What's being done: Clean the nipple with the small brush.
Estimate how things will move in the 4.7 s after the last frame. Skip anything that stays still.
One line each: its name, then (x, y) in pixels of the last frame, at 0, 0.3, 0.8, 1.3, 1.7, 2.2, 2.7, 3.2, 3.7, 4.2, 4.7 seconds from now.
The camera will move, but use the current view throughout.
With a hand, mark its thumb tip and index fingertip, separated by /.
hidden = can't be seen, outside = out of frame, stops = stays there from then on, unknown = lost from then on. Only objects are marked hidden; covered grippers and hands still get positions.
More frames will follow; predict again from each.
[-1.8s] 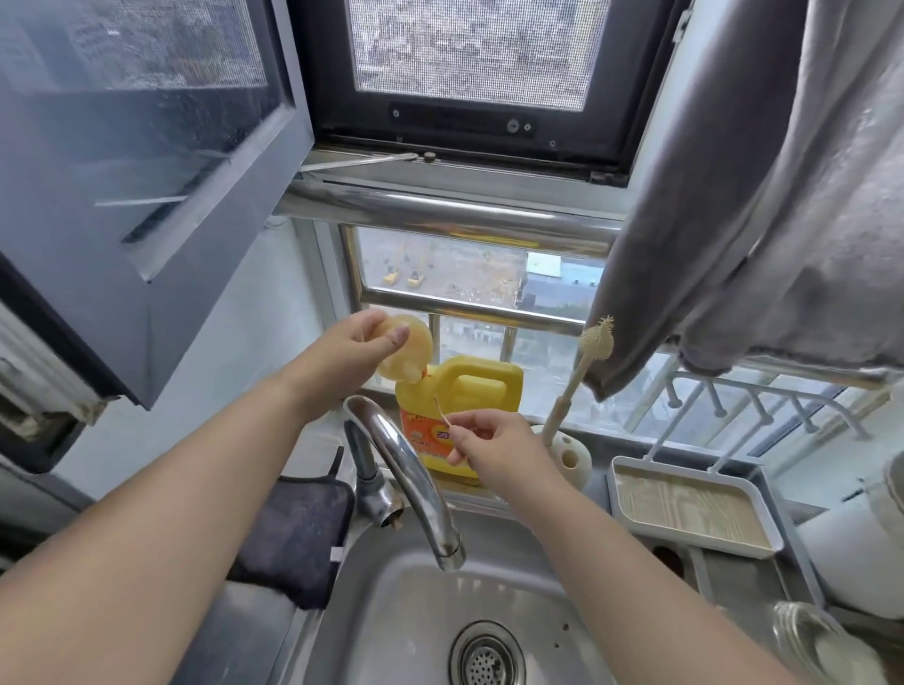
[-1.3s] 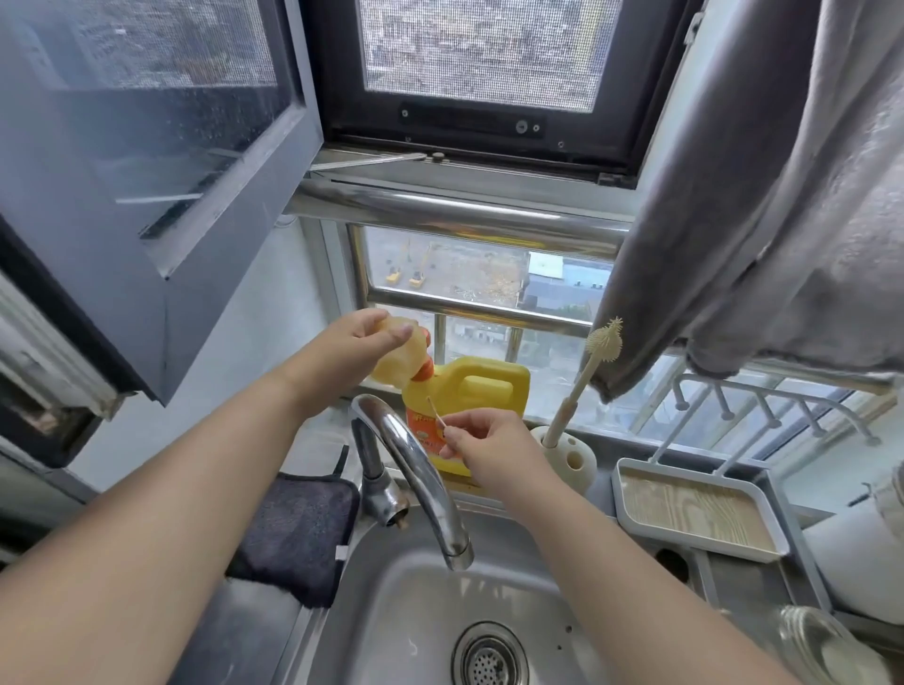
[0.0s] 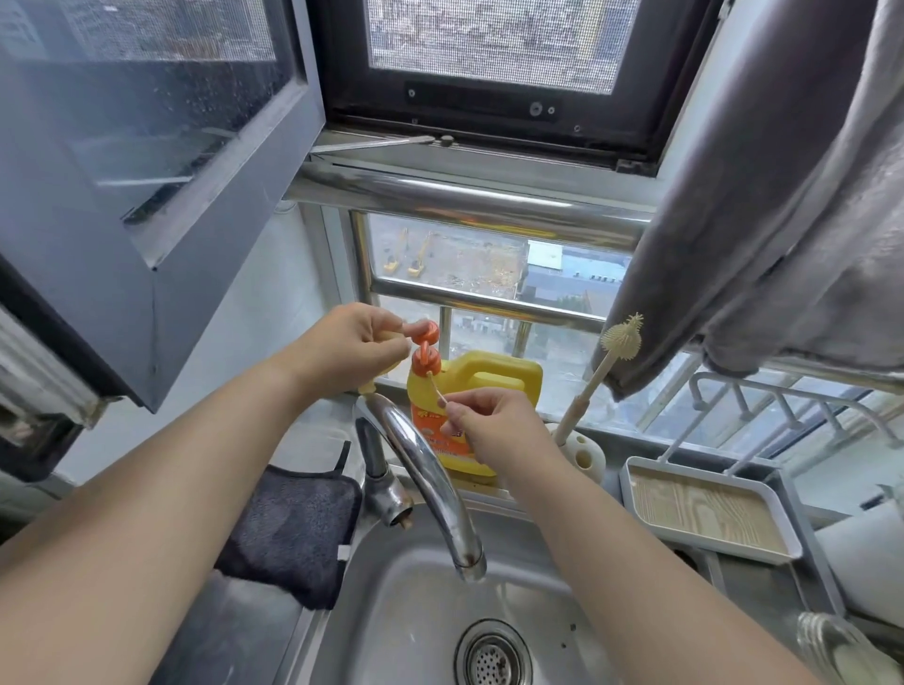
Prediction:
yellow silicone bottle nipple: (366, 383) (359, 387) (383, 372) (418, 349) (584, 470) outside outside outside (691, 672) (678, 662) (697, 680)
small thin cleaning brush: (442, 397) (433, 390) (432, 392) (494, 413) (718, 484) outside outside outside outside (757, 668) (756, 646)
left hand: (406, 341)/(409, 350) (406, 352)/(388, 366) (407, 344)/(386, 364) (430, 330)/(415, 364) (602, 483)/(563, 480) outside outside outside outside/(746, 677) outside/(729, 664) outside/(728, 651)
right hand: (447, 399)/(434, 402) (444, 390)/(430, 392) (441, 393)/(425, 396) (505, 416)/(488, 416) (713, 503)/(723, 506) outside outside outside outside (790, 681)/(740, 661) (789, 655)/(763, 661)

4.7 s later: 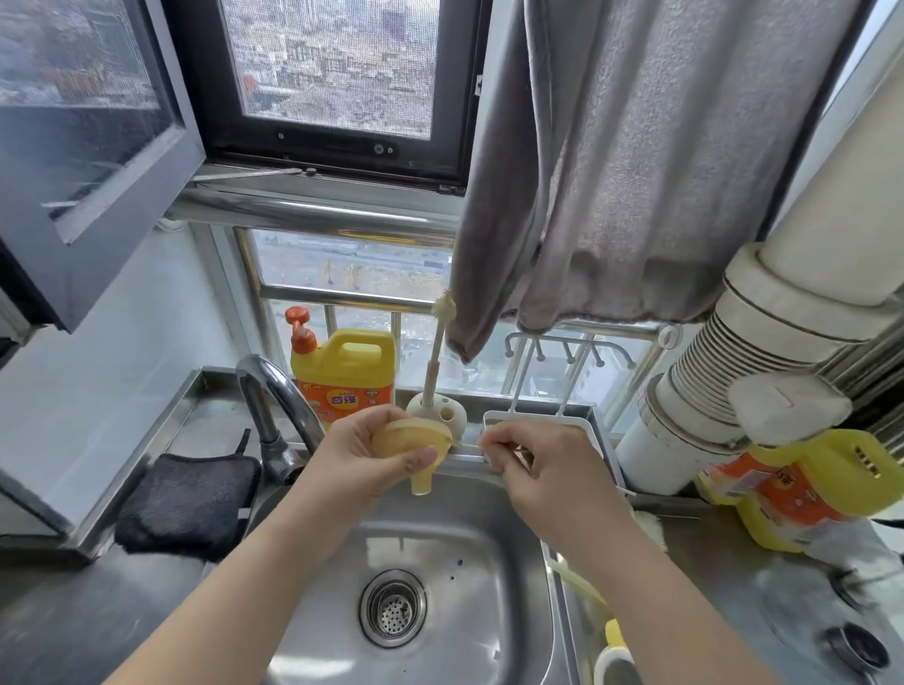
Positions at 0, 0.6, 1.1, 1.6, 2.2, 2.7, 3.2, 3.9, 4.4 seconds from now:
yellow silicone bottle nipple: (415, 445) (435, 469) (436, 446) (437, 446) (448, 472) (441, 459) (436, 445) (449, 479) (442, 450)
small thin cleaning brush: (473, 446) (600, 472) (486, 440) (475, 438) (621, 469) (487, 456) (481, 445) (478, 461) (490, 454)
left hand: (448, 460)/(437, 433) (461, 479)/(447, 464) (456, 464)/(443, 441) (451, 470)/(444, 443) (472, 481)/(448, 466) (461, 465)/(449, 456) (454, 454)/(438, 438) (477, 488)/(447, 464) (452, 456)/(425, 438)
right hand: (489, 447)/(476, 453) (480, 481)/(467, 477) (506, 431)/(492, 434) (494, 443)/(477, 446) (501, 473)/(492, 476) (506, 462)/(497, 464) (496, 453)/(482, 455) (489, 463)/(469, 462) (504, 460)/(488, 460)

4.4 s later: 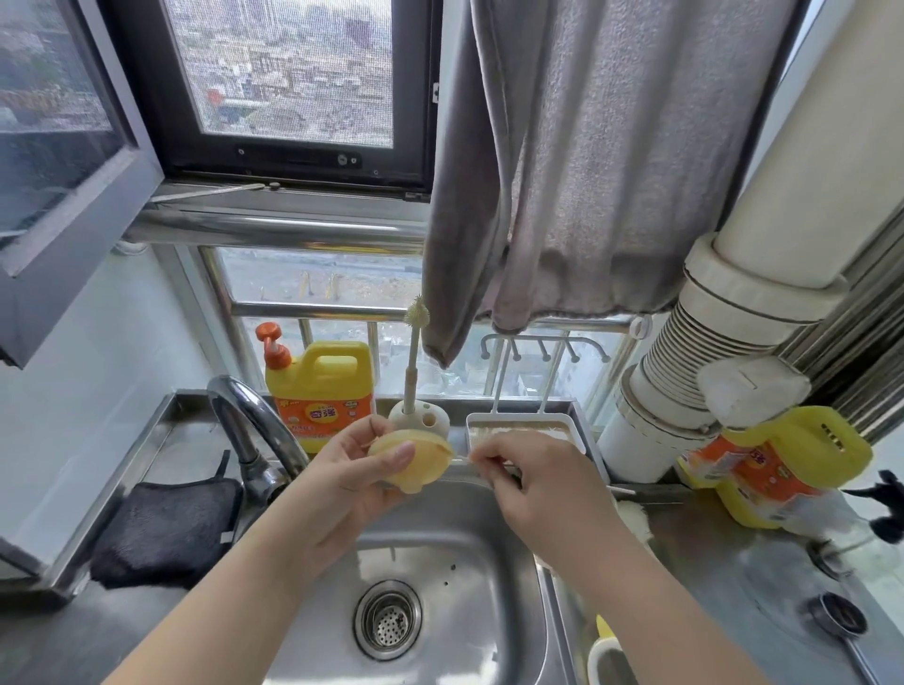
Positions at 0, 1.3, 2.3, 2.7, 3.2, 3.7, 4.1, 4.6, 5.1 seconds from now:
yellow silicone bottle nipple: (414, 458) (428, 464) (433, 473) (435, 478) (431, 480) (441, 495) (425, 470) (395, 480) (395, 513)
small thin cleaning brush: (465, 458) (609, 474) (465, 463) (479, 469) (460, 472) (463, 467) (477, 469) (469, 511) (441, 533)
left hand: (422, 463)/(399, 447) (455, 482)/(442, 463) (468, 496)/(444, 479) (447, 489)/(433, 487) (449, 499)/(437, 459) (450, 502)/(462, 471) (428, 470)/(429, 437) (408, 489)/(401, 449) (410, 527)/(404, 521)
right hand: (479, 462)/(464, 464) (477, 458)/(466, 463) (476, 457)/(458, 459) (496, 453)/(482, 454) (479, 460)/(460, 459) (483, 477)/(464, 481) (496, 470)/(481, 476) (487, 513)/(465, 510) (445, 525)/(428, 526)

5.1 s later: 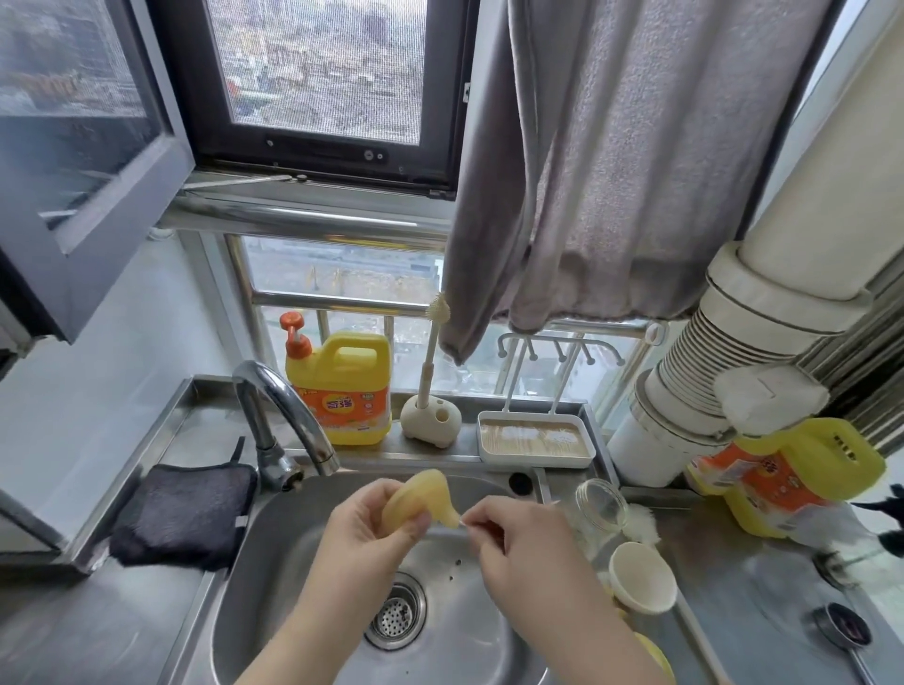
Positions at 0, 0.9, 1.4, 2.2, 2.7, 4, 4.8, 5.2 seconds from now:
yellow silicone bottle nipple: (421, 501) (420, 478) (421, 472) (444, 475) (436, 468) (431, 487) (437, 498) (437, 511)
small thin cleaning brush: (463, 524) (466, 509) (468, 512) (480, 511) (480, 504) (468, 524) (476, 533) (478, 544)
left hand: (436, 516)/(429, 510) (433, 497)/(432, 485) (433, 491)/(429, 481) (452, 493)/(446, 494) (443, 489)/(434, 485) (437, 510)/(427, 508) (437, 506)/(441, 492) (444, 529)/(449, 492)
right hand: (468, 516)/(450, 517) (474, 521)/(467, 532) (474, 521)/(470, 539) (477, 508)/(474, 537) (485, 507)/(481, 534) (466, 524)/(466, 555) (485, 545)/(482, 569) (488, 546)/(485, 570)

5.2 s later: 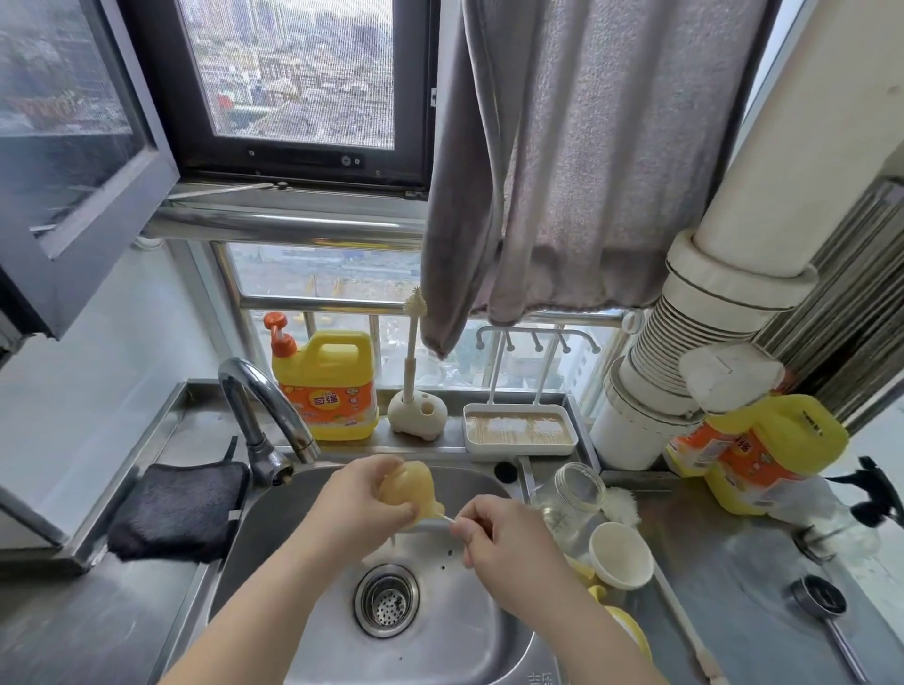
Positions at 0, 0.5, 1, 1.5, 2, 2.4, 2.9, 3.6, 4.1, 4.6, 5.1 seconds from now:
yellow silicone bottle nipple: (410, 490) (434, 461) (423, 459) (423, 474) (438, 455) (436, 451) (439, 463) (427, 450) (401, 454) (444, 480) (446, 470)
small thin cleaning brush: (448, 518) (464, 503) (445, 503) (438, 511) (457, 486) (457, 478) (465, 482) (456, 478) (485, 494) (479, 461) (469, 447)
left hand: (416, 506)/(421, 472) (446, 487)/(438, 459) (427, 462)/(421, 465) (433, 464)/(426, 443) (437, 481)/(440, 450) (433, 460)/(440, 432) (455, 457)/(453, 465) (429, 470)/(426, 467) (410, 466)/(418, 449) (442, 513)/(455, 451) (444, 480)/(427, 445)
right hand: (457, 520)/(454, 541) (464, 504)/(452, 523) (451, 509)/(443, 530) (449, 515)/(444, 539) (458, 485)/(444, 503) (459, 484)/(450, 505) (465, 483)/(460, 504) (461, 486)/(454, 507) (494, 505)/(489, 522) (463, 483)/(460, 486) (462, 474)/(473, 467)

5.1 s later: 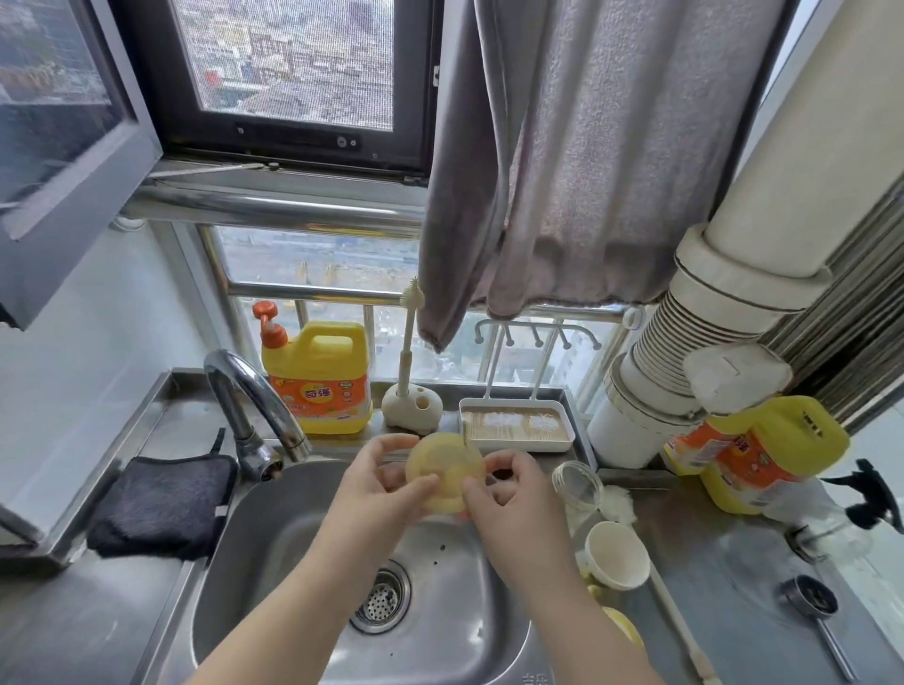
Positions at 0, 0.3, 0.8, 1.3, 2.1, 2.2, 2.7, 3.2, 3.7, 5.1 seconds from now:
yellow silicone bottle nipple: (445, 472) (426, 479) (423, 484) (430, 490) (436, 497) (438, 502) (433, 496) (424, 490) (436, 491) (411, 487)
small thin cleaning brush: (470, 449) (469, 455) (447, 482) (443, 491) (445, 489) (447, 485) (440, 486) (434, 488) (446, 477) (443, 504)
left hand: (443, 483)/(425, 446) (414, 464)/(424, 448) (413, 463)/(423, 447) (406, 474)/(430, 455) (410, 483)/(426, 484) (409, 491)/(428, 489) (401, 488)/(419, 487) (396, 480)/(412, 479) (404, 489)/(423, 485) (400, 488)/(423, 469)
right hand: (462, 477)/(474, 470) (458, 472)/(468, 459) (456, 487)/(445, 495) (454, 503)/(439, 524) (446, 498)/(437, 524) (447, 494)/(436, 519) (441, 495)/(431, 519) (437, 496)/(425, 518) (443, 486)/(433, 508) (459, 498)/(447, 507)

